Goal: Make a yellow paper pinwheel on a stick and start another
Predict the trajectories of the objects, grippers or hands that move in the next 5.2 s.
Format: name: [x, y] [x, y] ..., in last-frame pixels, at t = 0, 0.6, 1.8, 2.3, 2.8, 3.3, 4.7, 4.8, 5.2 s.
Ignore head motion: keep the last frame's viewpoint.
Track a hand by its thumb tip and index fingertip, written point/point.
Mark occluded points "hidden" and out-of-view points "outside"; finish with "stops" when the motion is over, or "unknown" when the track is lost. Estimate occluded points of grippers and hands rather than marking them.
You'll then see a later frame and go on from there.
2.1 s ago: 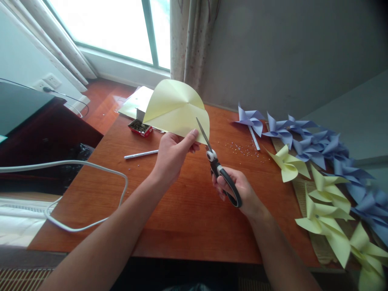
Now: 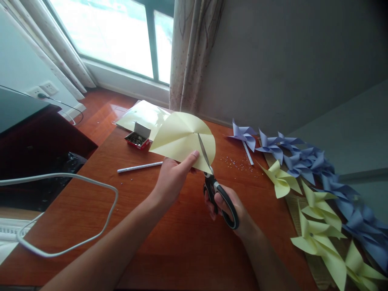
creased yellow paper square: [187, 138] [185, 137] [184, 136] [184, 136] [182, 134] [186, 137] [156, 123] [152, 123] [198, 144]
black and white scissors: [213, 183] [211, 183] [212, 183] [212, 183] [213, 184] [213, 183] [207, 182] [212, 181] [257, 158]
left hand: [201, 152]/[200, 156] [200, 151]/[200, 156] [200, 151]/[199, 156] [199, 151]/[198, 156] [200, 150]/[199, 154] [201, 152]/[200, 154] [178, 137]/[174, 138] [173, 135]/[168, 136] [206, 159]/[205, 154]
right hand: [214, 195]/[209, 202] [211, 194]/[209, 203] [210, 193]/[210, 202] [210, 193]/[210, 203] [212, 195]/[210, 202] [211, 193]/[210, 202] [205, 206]/[210, 205] [208, 209]/[215, 203] [238, 172]/[239, 173]

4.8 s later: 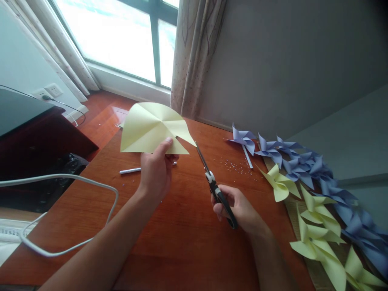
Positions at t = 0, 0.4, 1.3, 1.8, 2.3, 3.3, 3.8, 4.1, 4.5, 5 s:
creased yellow paper square: [156, 127] [199, 147] [224, 152] [219, 159] [182, 130] [186, 136] [185, 138] stops
black and white scissors: [213, 184] [257, 161] [267, 166] [263, 168] [222, 175] [212, 182] stops
left hand: [176, 138]/[171, 139] [207, 162]/[206, 157] [228, 188]/[225, 186] [224, 178]/[219, 186] [192, 148]/[191, 155] [198, 152]/[197, 161] stops
right hand: [208, 210]/[215, 205] [238, 175]/[239, 176] [240, 173]/[245, 173] [233, 176]/[239, 175] [219, 190]/[216, 194] [214, 197]/[210, 202] [213, 196]/[210, 202] [212, 197]/[211, 203] [212, 196]/[212, 204] [212, 196]/[214, 205]

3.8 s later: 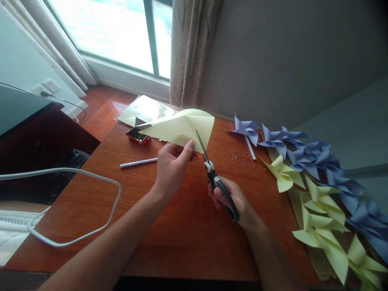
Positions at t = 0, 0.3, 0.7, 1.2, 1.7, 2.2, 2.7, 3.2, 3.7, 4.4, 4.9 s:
creased yellow paper square: [183, 129] [182, 129] [182, 129] [180, 128] [180, 129] [187, 134] [187, 133] [186, 133] [184, 136] [187, 137] [190, 138]
left hand: [196, 142]/[196, 152] [196, 142]/[195, 152] [195, 141]/[195, 152] [194, 141]/[194, 151] [190, 139]/[190, 144] [196, 142]/[195, 147] [197, 143]/[196, 151] [196, 143]/[195, 152] [196, 143]/[195, 150] [195, 143]/[195, 149] [202, 146]/[201, 152]

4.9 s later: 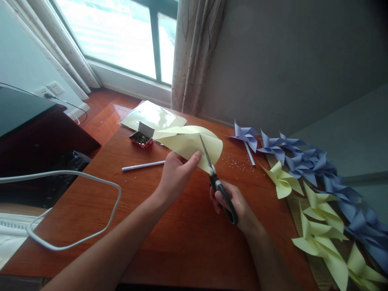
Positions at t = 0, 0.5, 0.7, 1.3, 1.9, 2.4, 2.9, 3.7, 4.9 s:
creased yellow paper square: [193, 143] [193, 142] [192, 143] [192, 145] [189, 143] [189, 142] [187, 144] [222, 179] [207, 140]
black and white scissors: [215, 179] [215, 178] [215, 178] [214, 178] [212, 178] [212, 178] [213, 180] [267, 163] [260, 165]
left hand: [204, 152]/[203, 158] [203, 152]/[201, 159] [203, 152]/[201, 158] [201, 149]/[199, 149] [197, 147]/[193, 139] [196, 147]/[193, 140] [192, 145]/[188, 139] [215, 179]/[219, 170] [206, 153]/[204, 151]
right hand: [214, 191]/[215, 198] [214, 191]/[213, 198] [213, 190]/[214, 198] [212, 192]/[215, 200] [209, 194]/[214, 200] [209, 196]/[216, 201] [216, 197]/[212, 200] [251, 172]/[247, 172] [246, 175]/[239, 178]

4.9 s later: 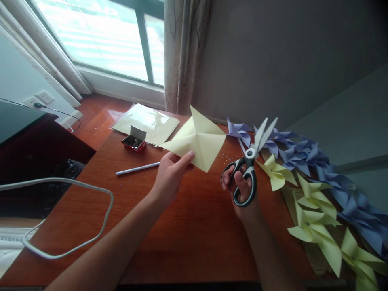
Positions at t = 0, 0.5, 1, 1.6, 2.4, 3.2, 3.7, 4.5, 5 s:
creased yellow paper square: [197, 139] [175, 130] [178, 133] stops
black and white scissors: [249, 160] [209, 180] stops
left hand: [196, 152]/[195, 150] [178, 141]/[179, 139] [185, 144]/[184, 146] stops
right hand: [236, 171]/[231, 174] [209, 194]/[207, 198] [206, 193]/[205, 198] [206, 193]/[205, 196] stops

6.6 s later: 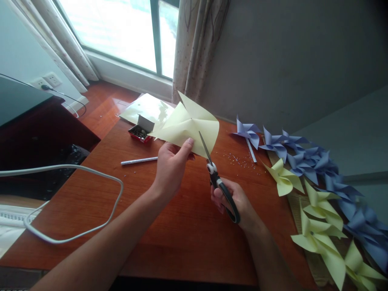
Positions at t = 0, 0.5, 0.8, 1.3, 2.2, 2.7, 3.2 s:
creased yellow paper square: [189, 125] [188, 126] [188, 126] [189, 127] [197, 136] stops
left hand: [197, 139]/[195, 142] [194, 139]/[194, 140] [194, 138]/[194, 140] [194, 138]/[193, 139] [204, 147]/[202, 146] [206, 149]/[204, 150] [205, 149]/[204, 150]

